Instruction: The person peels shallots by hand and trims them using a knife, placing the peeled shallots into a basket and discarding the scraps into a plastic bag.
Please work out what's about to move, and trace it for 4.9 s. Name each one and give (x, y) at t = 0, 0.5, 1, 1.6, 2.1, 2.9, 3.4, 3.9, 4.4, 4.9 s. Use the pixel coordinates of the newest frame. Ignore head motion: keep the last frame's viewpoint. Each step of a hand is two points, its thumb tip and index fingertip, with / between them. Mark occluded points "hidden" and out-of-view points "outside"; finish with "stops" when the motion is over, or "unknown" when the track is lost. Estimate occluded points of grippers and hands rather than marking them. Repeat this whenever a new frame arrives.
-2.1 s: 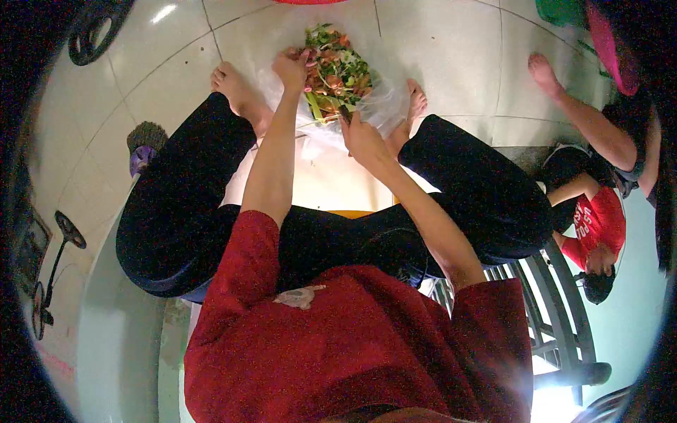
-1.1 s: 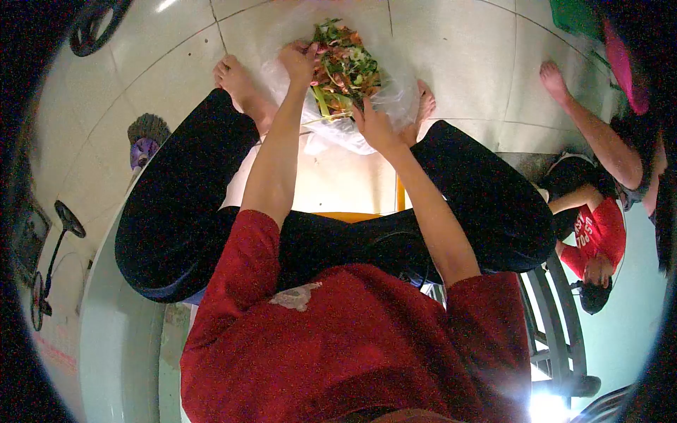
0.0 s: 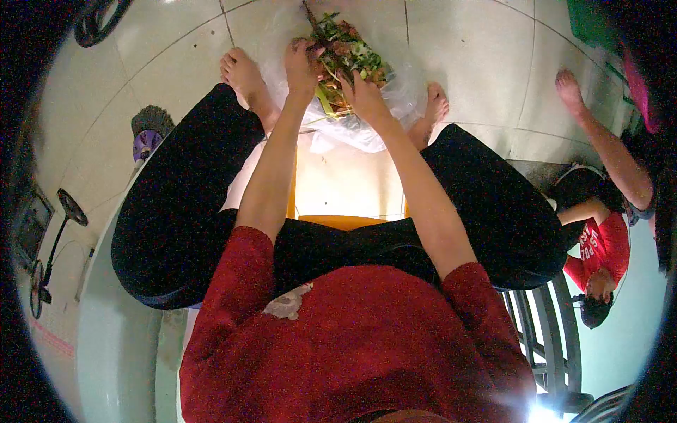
knife with wooden handle: (329, 48) (331, 50) (328, 51) (321, 54) (322, 53) (318, 49) (357, 52) (334, 202) stops
shallot: (316, 50) (310, 48) (311, 50) (307, 55) (308, 60) (303, 55) (318, 55) (340, 79) (331, 180) (295, 194)
left hand: (319, 52)/(314, 43) (311, 47)/(316, 42) (312, 50)/(316, 46) (304, 63)/(308, 45) (304, 62)/(308, 47) (298, 63)/(302, 46) (310, 64)/(309, 42) (341, 89)/(327, 72) (316, 204)/(318, 184) (309, 204)/(281, 200)
right hand: (341, 86)/(353, 72) (341, 92)/(351, 77) (337, 88)/(351, 75) (331, 92)/(346, 77) (333, 95)/(347, 80) (330, 86)/(345, 73) (369, 92)/(382, 77) (349, 76)/(345, 54) (361, 173)/(334, 143) (391, 158)/(341, 124)

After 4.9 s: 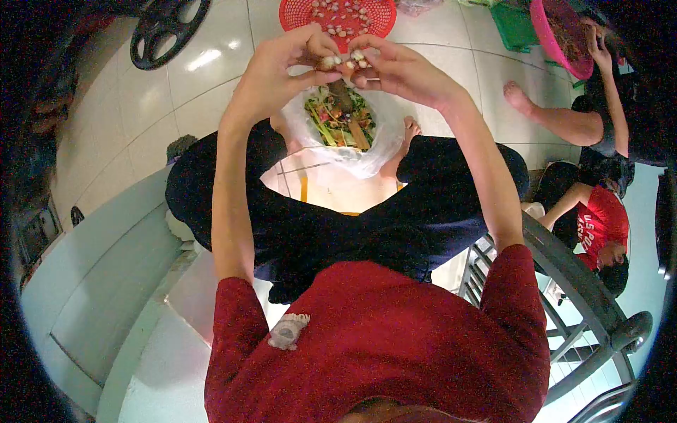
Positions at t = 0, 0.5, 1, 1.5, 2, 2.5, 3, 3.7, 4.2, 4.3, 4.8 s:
shallot: (329, 62) (320, 55) (307, 43) (322, 39) (321, 42) (326, 45) (332, 50) (329, 41) (331, 43) (334, 47) (330, 38)
shallot piece: (358, 59) (356, 43) (334, 99) hidden hidden hidden hidden hidden hidden hidden hidden
left hand: (333, 77)/(323, 61) (324, 67)/(313, 50) (314, 54)/(302, 42) (321, 51)/(311, 35) (320, 52)/(310, 39) (326, 56)/(318, 41) (335, 58)/(324, 42) (340, 57)/(334, 31) (339, 61)/(324, 42) (341, 66)/(326, 46) (332, 53)/(325, 33)
right hand: (368, 53)/(347, 51) (367, 40)/(347, 36) (339, 90)/(331, 86) (338, 56)/(335, 36) (332, 52)/(333, 40) (336, 53)/(336, 41) (341, 54)/(340, 42) (356, 46)/(357, 17) (346, 55)/(346, 40) (349, 58)/(350, 42) (351, 39)/(352, 29)

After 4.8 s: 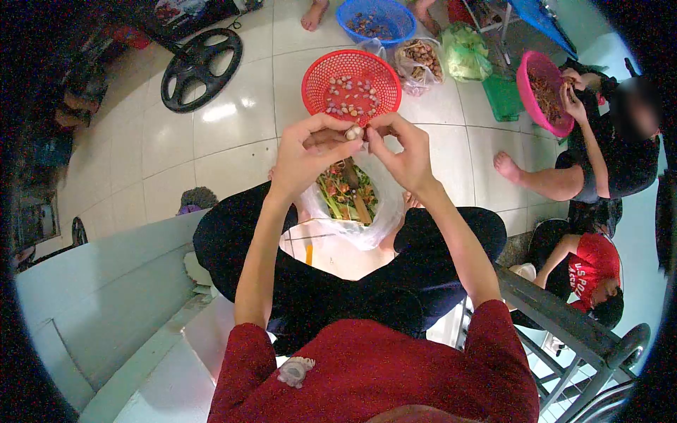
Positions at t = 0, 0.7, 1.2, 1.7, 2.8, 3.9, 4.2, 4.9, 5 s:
shallot: (354, 133) (349, 144) (345, 169) (352, 177) (356, 224) (339, 201) (316, 194) (337, 210) (339, 203)
left hand: (356, 147)/(351, 129) (353, 156)/(344, 140) (350, 195)/(348, 179) (345, 188)/(352, 167) (359, 238)/(351, 234) (336, 206)/(339, 195) (322, 194)/(321, 183) (345, 220)/(337, 211) (345, 213)/(337, 205)
right hand: (369, 135)/(370, 126) (361, 153)/(362, 144) (355, 181)/(353, 173) (367, 185)/(366, 180) (370, 215)/(372, 213) (345, 208)/(356, 203) (343, 209)/(351, 201) (350, 213)/(348, 202) (350, 208)/(349, 200)

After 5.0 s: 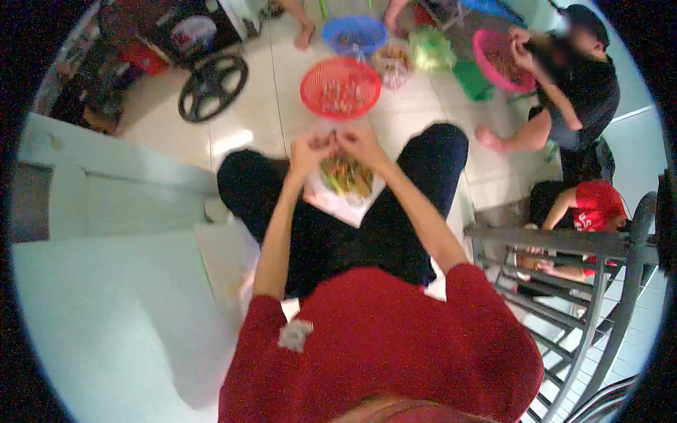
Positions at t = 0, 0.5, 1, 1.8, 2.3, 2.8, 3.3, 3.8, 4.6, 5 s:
shallot: (330, 139) (334, 137) (321, 137) (329, 131) (329, 132) hidden hidden hidden (332, 127) (328, 124)
left hand: (335, 145)/(328, 142) (331, 140)/(330, 133) (320, 134)/(324, 132) (330, 138)/(326, 126) (331, 137)/(325, 126) (333, 138)/(334, 133) (337, 135)/(338, 136) (333, 134)/(326, 132) (330, 135)/(330, 121) (327, 135)/(329, 119)
right hand: (338, 140)/(338, 139) (341, 136)/(343, 134) (337, 140)/(340, 140) (332, 134)/(332, 128) (335, 133)/(336, 131) (337, 137)/(343, 134) (343, 132)/(348, 131) (339, 134)/(339, 129) (338, 128)/(336, 126) (337, 127)/(336, 124)

